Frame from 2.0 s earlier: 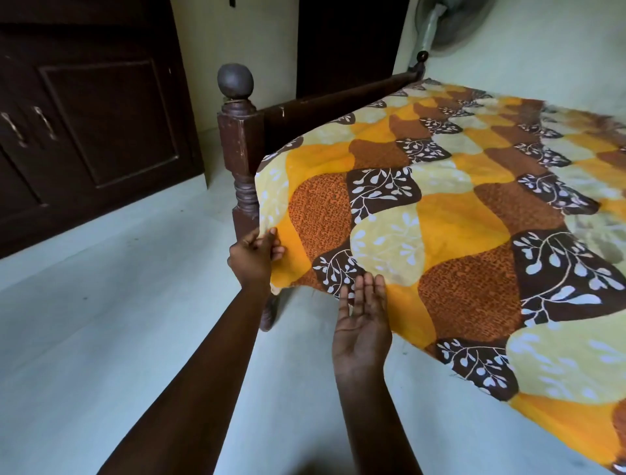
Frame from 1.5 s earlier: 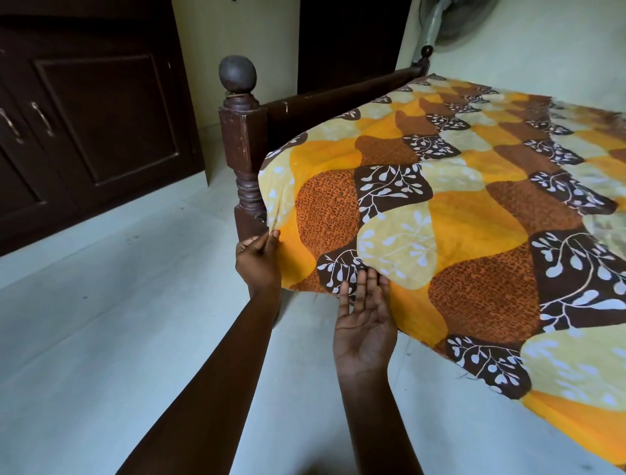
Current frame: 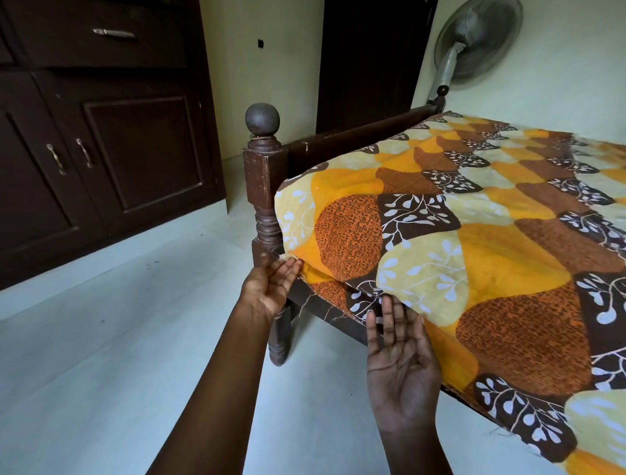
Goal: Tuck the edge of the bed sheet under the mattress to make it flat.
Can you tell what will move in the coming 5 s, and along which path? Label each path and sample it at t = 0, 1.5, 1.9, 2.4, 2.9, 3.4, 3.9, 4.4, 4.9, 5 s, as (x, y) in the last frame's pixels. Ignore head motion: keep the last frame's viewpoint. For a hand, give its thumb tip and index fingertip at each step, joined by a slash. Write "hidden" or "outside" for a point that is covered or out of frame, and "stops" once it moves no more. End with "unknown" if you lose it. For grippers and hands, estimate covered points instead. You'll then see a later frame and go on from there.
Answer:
orange and brown patterned bed sheet: (474, 240) (589, 298) (608, 308) outside outside outside outside (589, 280) (612, 295) (612, 295)
left hand: (269, 252)/(293, 256) (418, 352)/(411, 360) (405, 320)/(425, 330) (373, 305)/(430, 326) (372, 302)/(438, 317) (323, 303)/(373, 300) (348, 306)/(365, 301) (285, 277)/(337, 278) (371, 333)/(380, 326) (400, 358)/(412, 355)
right hand: (417, 334)/(398, 299) (478, 380)/(463, 373) (469, 378)/(470, 389) (486, 403)/(485, 393) (578, 408)/(543, 361) (489, 382)/(476, 351) (540, 407)/(482, 341) (501, 386)/(451, 334) (477, 382)/(454, 348) (490, 402)/(469, 365)

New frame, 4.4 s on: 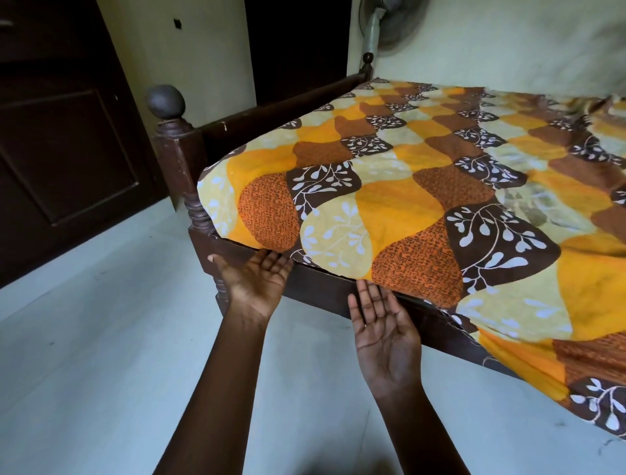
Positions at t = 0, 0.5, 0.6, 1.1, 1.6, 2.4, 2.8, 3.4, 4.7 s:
orange and brown patterned bed sheet: (460, 206) (477, 215) (477, 215) (522, 212) (537, 190) (622, 216) outside (622, 210) outside
left hand: (217, 254)/(273, 249) (305, 290)/(312, 282) (332, 306)/(342, 301) (475, 360)/(485, 356) (516, 349)/(501, 337) (527, 321)/(558, 337) (511, 320)/(559, 329) (499, 322)/(534, 334) (587, 392)/(605, 400)
right hand: (398, 304)/(375, 277) (387, 308)/(378, 288) (401, 323)/(391, 300) (572, 381)/(548, 365) (592, 404)/(581, 384) (596, 395)/(605, 415) outside outside outside

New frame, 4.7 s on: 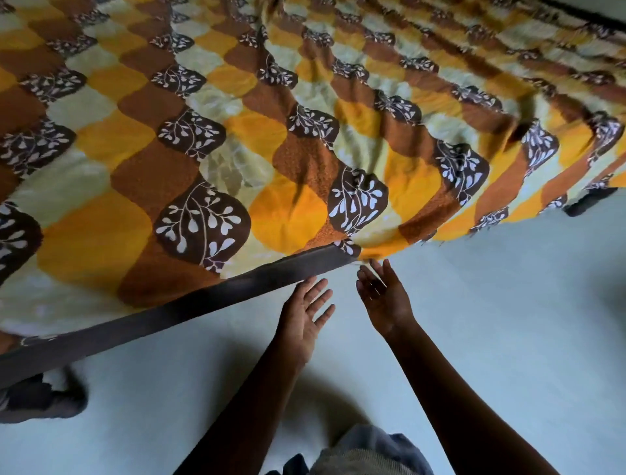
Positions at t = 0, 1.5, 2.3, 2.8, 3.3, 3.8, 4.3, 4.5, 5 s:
orange and brown patterned bed sheet: (303, 127) (382, 133) (405, 132) (394, 131) (394, 133) (396, 128) (410, 119) (410, 121) (465, 110)
left hand: (315, 279)/(326, 274) (397, 226)/(411, 222) (399, 220)/(411, 207) (369, 236)/(384, 230) (347, 241)/(363, 225) (380, 248)/(386, 237) (433, 213)/(434, 203) (438, 209)/(437, 202) (473, 227)/(468, 229)
right hand: (386, 260)/(370, 262) (448, 227)/(438, 230) (461, 232)/(447, 218) (457, 212)/(437, 205) (419, 222)/(384, 219) (431, 223)/(412, 216) (485, 199)/(457, 189) (477, 190)/(456, 178) (530, 227)/(521, 218)

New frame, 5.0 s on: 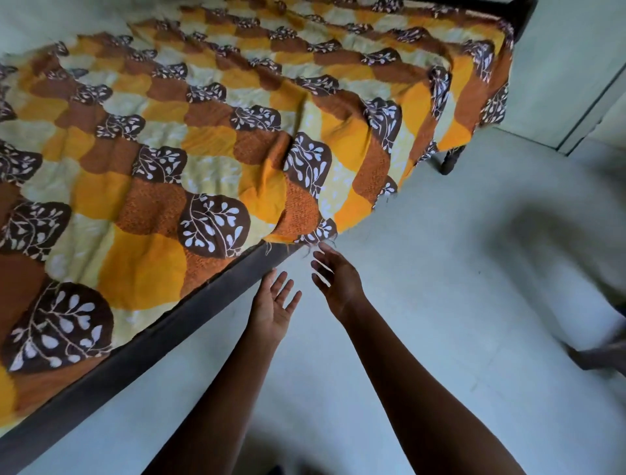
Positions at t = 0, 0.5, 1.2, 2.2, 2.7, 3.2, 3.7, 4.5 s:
orange and brown patterned bed sheet: (215, 152) (238, 130) (248, 125) (281, 120) (270, 126) (271, 129) (262, 134) (282, 86)
left hand: (278, 268)/(284, 267) (335, 211)/(330, 220) (349, 221)/(352, 231) (307, 208)/(320, 189) (312, 203)/(324, 188) (273, 228)/(288, 217) (270, 230)/(285, 213) (382, 166)/(389, 164)
right hand: (329, 250)/(321, 243) (371, 232)/(364, 232) (360, 198)/(364, 212) (369, 201)/(369, 201) (363, 172)/(346, 168) (340, 202)/(332, 197) (324, 183)/(298, 181) (405, 163)/(395, 160)

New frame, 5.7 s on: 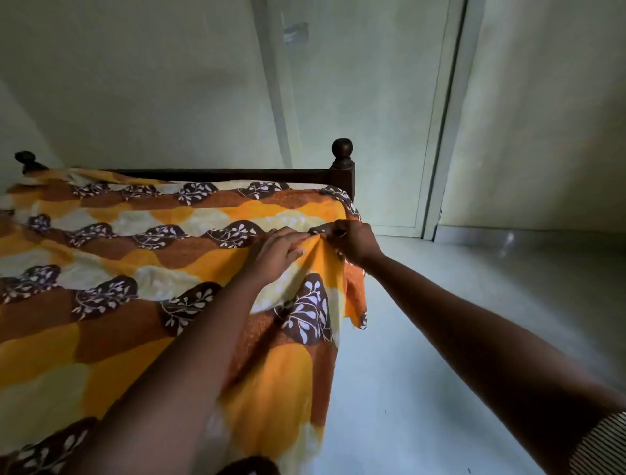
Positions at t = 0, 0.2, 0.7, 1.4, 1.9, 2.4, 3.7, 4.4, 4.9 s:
orange and brown patterned bed sheet: (156, 299) (164, 295) (191, 302) (193, 387) (141, 403) (144, 433) (166, 421) (141, 450) (134, 468)
left hand: (303, 250)/(306, 235) (297, 234)/(295, 233) (317, 238)/(313, 227) (360, 428)/(365, 419) (322, 447)/(317, 444) (342, 438)/(348, 433) outside outside outside
right hand: (329, 235)/(326, 239) (318, 244)/(327, 239) (334, 237)/(333, 241) (373, 378)/(370, 384) (343, 404)/(342, 412) (334, 392)/(341, 395) (325, 396)/(319, 398) (284, 427)/(244, 457) (315, 471)/outside

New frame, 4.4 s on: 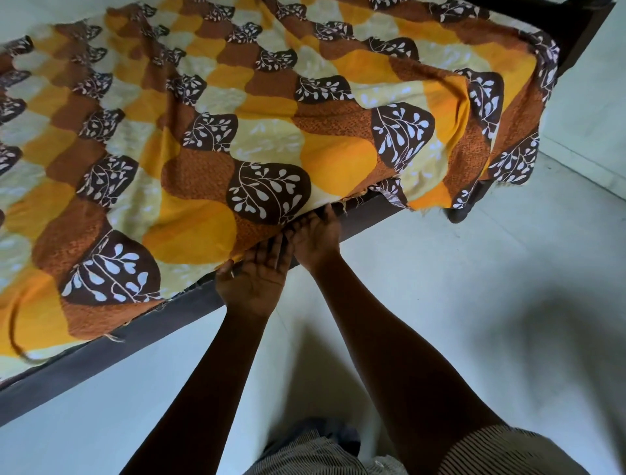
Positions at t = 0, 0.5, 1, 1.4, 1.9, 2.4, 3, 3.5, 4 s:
orange and brown patterned bed sheet: (245, 142) (236, 142) (208, 139) (243, 117) (267, 109) (276, 94) (367, 51) (366, 81) (351, 27)
left hand: (238, 243)/(268, 229) (199, 276)/(237, 252) (246, 255)/(271, 238) (349, 211)/(364, 205) (350, 189)/(362, 177) (381, 196)/(398, 191) (518, 51)/(527, 49) (479, 16)/outside outside
right hand: (322, 201)/(294, 203) (320, 228)/(294, 225) (334, 226)/(315, 224) (394, 197)/(387, 195) (411, 161)/(391, 150) (440, 187)/(428, 176) (561, 72)/(557, 60) (537, 29)/(527, 28) (468, 1)/outside

